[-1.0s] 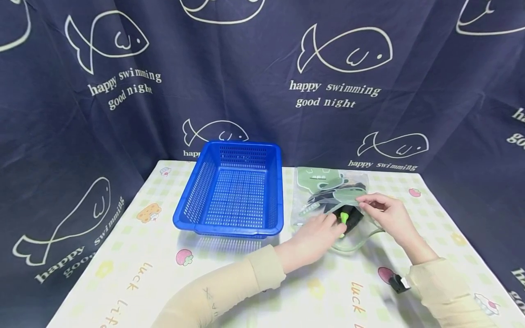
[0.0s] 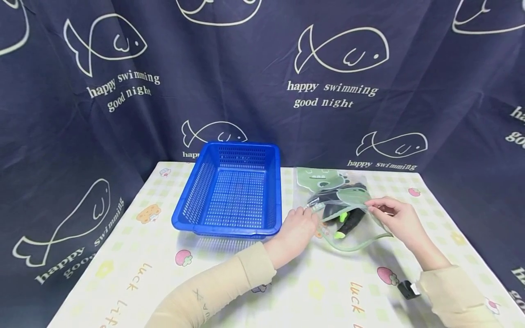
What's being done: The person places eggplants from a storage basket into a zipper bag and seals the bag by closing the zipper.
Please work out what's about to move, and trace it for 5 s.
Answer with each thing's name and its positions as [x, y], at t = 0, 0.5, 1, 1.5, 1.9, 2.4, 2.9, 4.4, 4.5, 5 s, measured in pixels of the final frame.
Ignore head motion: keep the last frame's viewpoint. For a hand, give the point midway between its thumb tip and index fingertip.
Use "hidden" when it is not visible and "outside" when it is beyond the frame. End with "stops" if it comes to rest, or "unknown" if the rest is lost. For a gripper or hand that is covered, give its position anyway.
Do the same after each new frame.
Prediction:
left hand: [314, 224] [308, 226] [303, 225] [304, 223] [305, 223] [307, 224] [309, 225] [316, 231] [321, 233] [324, 234]
right hand: [374, 207] [377, 217] [378, 230] [350, 225] [318, 226] [314, 226] [316, 227] [331, 235] stops

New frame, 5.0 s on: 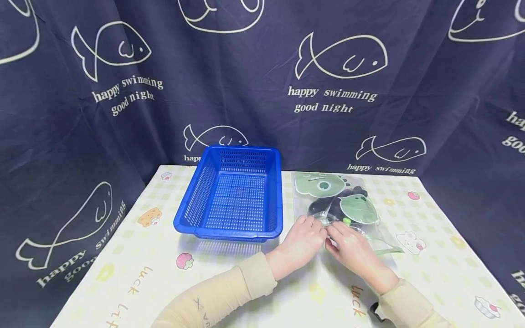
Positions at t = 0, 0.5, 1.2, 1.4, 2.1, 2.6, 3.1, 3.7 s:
right hand: [332, 237] [336, 239] [346, 243] [349, 243] [362, 244] [372, 247] [379, 248] [386, 249]

